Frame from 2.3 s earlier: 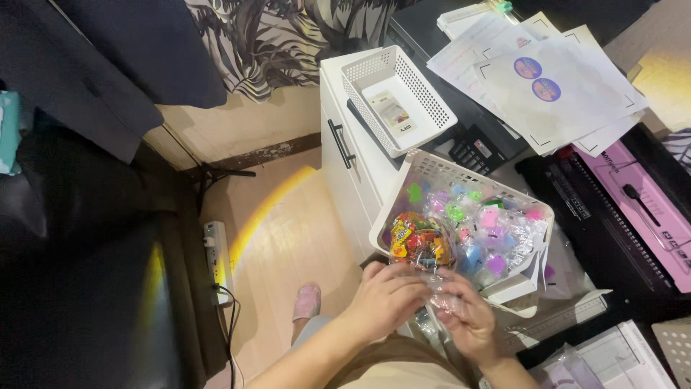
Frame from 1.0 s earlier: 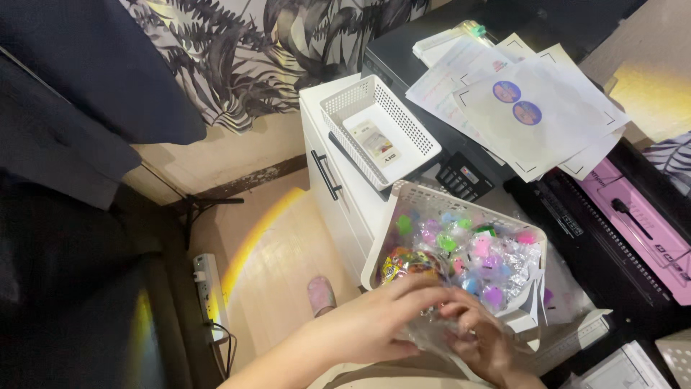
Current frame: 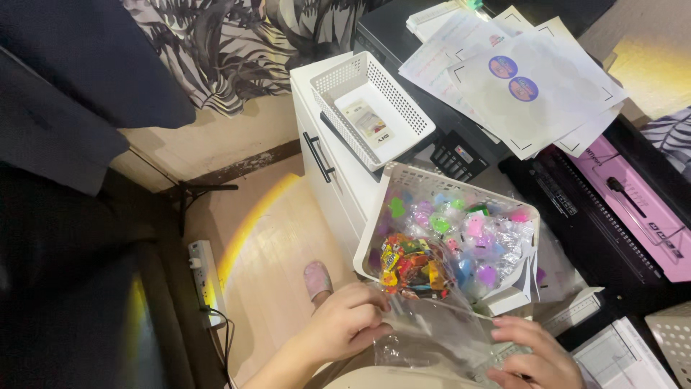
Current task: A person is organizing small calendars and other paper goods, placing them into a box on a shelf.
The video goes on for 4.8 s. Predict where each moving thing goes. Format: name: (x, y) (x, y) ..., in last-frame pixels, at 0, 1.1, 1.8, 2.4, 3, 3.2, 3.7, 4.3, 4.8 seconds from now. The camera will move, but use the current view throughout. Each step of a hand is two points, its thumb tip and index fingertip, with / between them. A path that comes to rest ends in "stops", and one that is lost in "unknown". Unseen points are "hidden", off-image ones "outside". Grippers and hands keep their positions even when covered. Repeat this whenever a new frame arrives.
clear bag of colorful candies: (419, 276) (417, 259) (422, 259) (414, 279) (409, 264) (395, 241) (381, 225) (336, 282) (346, 276)
white sticker sheet: (536, 89) (536, 89) (536, 89) (536, 89) (536, 89) (537, 88) (459, 168) (426, 199) (419, 219)
round purple sticker: (524, 89) (524, 89) (524, 89) (524, 89) (524, 89) (524, 89) (426, 186) (401, 216) (390, 230)
left hand: (391, 334)/(370, 332) (392, 243)/(388, 243) (444, 245)/(408, 225) (428, 258)/(400, 254) (412, 267)/(405, 243) (378, 234)/(383, 237) (351, 216)/(399, 213) (313, 269)/(333, 256) (337, 252)/(354, 246)
right hand: (488, 381)/(507, 377) (449, 257)/(454, 235) (458, 252)/(468, 227) (445, 235)/(439, 208) (450, 219)/(447, 194) (495, 179)/(505, 154) (427, 266)/(417, 243) (398, 246)/(403, 225) (382, 265)/(383, 238)

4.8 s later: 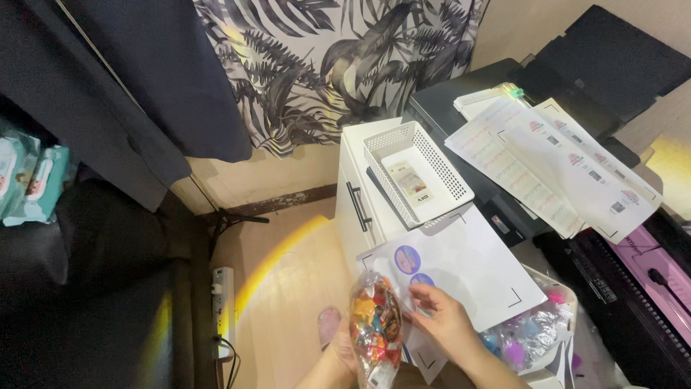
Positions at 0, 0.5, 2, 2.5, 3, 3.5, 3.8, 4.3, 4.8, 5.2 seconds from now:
clear bag of colorful candies: (376, 324) (350, 323) (362, 329) (464, 151) (479, 177) outside outside (457, 382) (478, 370) (476, 363)
white sticker sheet: (453, 279) (427, 304) (436, 315) (522, 161) (522, 149) stops
round purple sticker: (422, 285) (414, 300) (447, 287) (503, 327) (555, 365) (519, 356) (474, 322) (513, 347) (590, 355) (599, 350)
left hand: (370, 298)/(387, 295) (327, 330)/(368, 304) (368, 302)/(393, 295) (427, 130)/(482, 130) (461, 169)/(457, 169) (423, 366)/(424, 363) outside (420, 313)/(430, 324) (444, 360)/(438, 359) (430, 386)/(443, 388)
right hand: (410, 319)/(414, 292) (413, 324)/(414, 303) (472, 291)/(465, 290) unknown

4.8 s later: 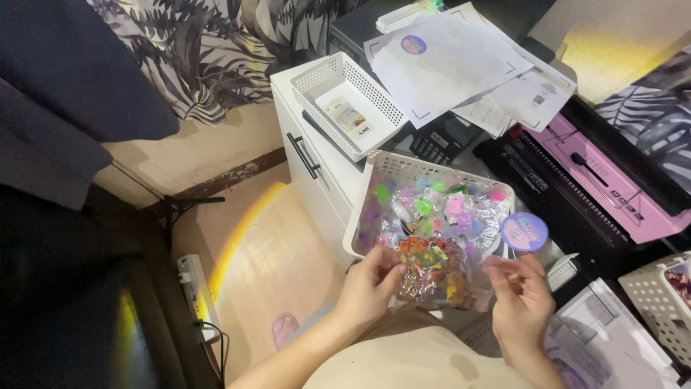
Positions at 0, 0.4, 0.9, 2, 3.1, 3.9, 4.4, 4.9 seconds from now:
clear bag of colorful candies: (435, 273) (432, 267) (435, 275) (438, 272) (422, 265) (416, 256) (364, 252) (294, 237)
round purple sticker: (524, 232) (531, 226) (525, 263) (528, 241) (481, 223) (532, 236) (397, 265) (319, 247)
left hand: (403, 273)/(398, 273) (391, 294)/(403, 293) (412, 323)/(417, 301) (420, 325)/(414, 321) (411, 265)/(387, 255) (389, 271)/(382, 242) (338, 283)/(332, 233) (275, 267)/(270, 218)
right hand: (496, 275)/(504, 270) (508, 284)/(536, 263) (517, 318)/(524, 301) (487, 330)/(490, 300) (464, 266)/(478, 281) (537, 271)/(561, 262) (418, 276)/(421, 247) (324, 258)/(331, 214)

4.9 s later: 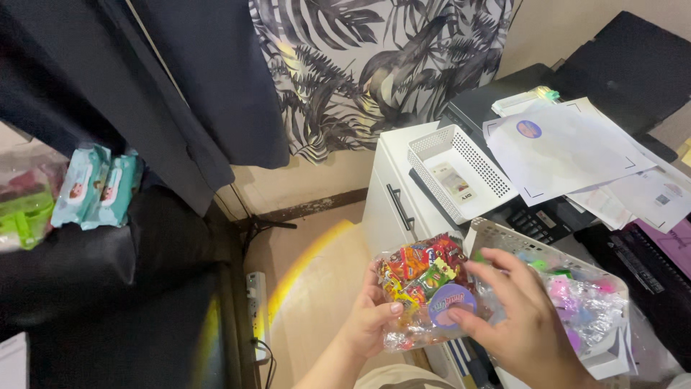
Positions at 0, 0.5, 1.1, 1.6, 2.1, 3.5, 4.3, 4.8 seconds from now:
clear bag of colorful candies: (424, 290) (394, 285) (381, 280) (385, 280) (446, 321) outside (428, 349) (358, 257)
round purple sticker: (452, 306) (413, 302) (396, 289) (402, 288) (461, 335) outside (436, 342) hidden
packaged lilac mini calendar: hidden hidden hidden outside outside outside (510, 378) (409, 304)
left hand: (404, 313)/(394, 266) (371, 283)/(377, 256) (356, 277)/(364, 255) (366, 275)/(393, 262) (420, 306)/(432, 291) outside (423, 364)/(417, 330) (347, 291)/(386, 283)
right hand: (456, 316)/(469, 278) (415, 294)/(419, 292) (393, 281)/(418, 245) (408, 269)/(428, 245) (479, 338)/(517, 299) outside unknown

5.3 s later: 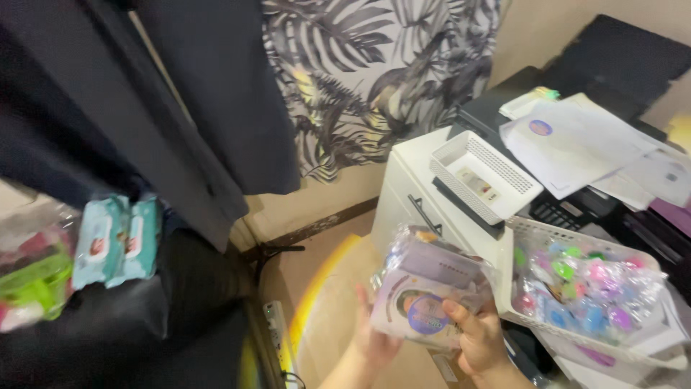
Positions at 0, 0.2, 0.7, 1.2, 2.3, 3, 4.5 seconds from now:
clear bag of colorful candies: (416, 240) (417, 274) (511, 374) outside hidden hidden hidden
packaged lilac mini calendar: (430, 297) (433, 331) outside outside hidden hidden hidden
left hand: (357, 291)/(411, 278) (382, 323)/(384, 285) outside outside unknown
right hand: (450, 310)/(467, 275) (451, 340)/(466, 300) outside outside unknown

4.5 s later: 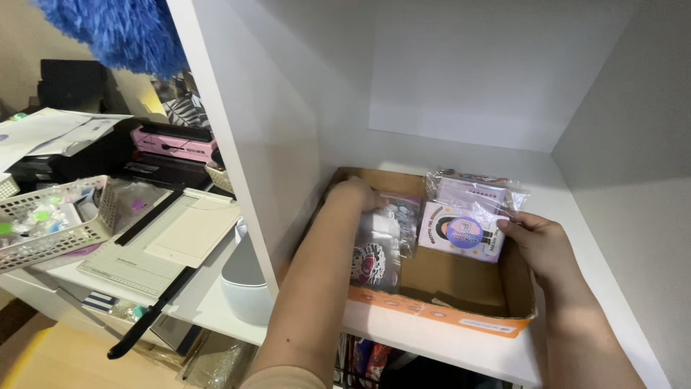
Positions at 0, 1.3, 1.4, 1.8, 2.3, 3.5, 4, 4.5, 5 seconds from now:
clear bag of colorful candies: (472, 182) (470, 180) (472, 180) (472, 182) (473, 182) (471, 190) (446, 198) stops
packaged lilac mini calendar: (464, 221) (465, 223) (465, 224) (467, 225) (466, 223) (469, 231) (475, 239) (452, 250) (463, 231)
clear packets with pink headers: (395, 219) (396, 190) (397, 190) (396, 191) (391, 201) (388, 197) (365, 191) stops
left hand: (393, 210)/(358, 194) (356, 194)/(377, 151) (358, 212)/(381, 149) (396, 185)/(370, 159) (389, 174)/(376, 164) (386, 184)/(403, 173) (396, 320)/(395, 315) (395, 330)/(400, 322) (410, 330)/(409, 307)
right hand: (501, 228)/(497, 222) (502, 227)/(502, 222) (502, 227)/(502, 223) (502, 228)/(502, 222) (502, 228)/(502, 224) (508, 238)/(518, 233) (516, 245)/(530, 201) (482, 244)/(481, 238) (461, 207)/(483, 168)

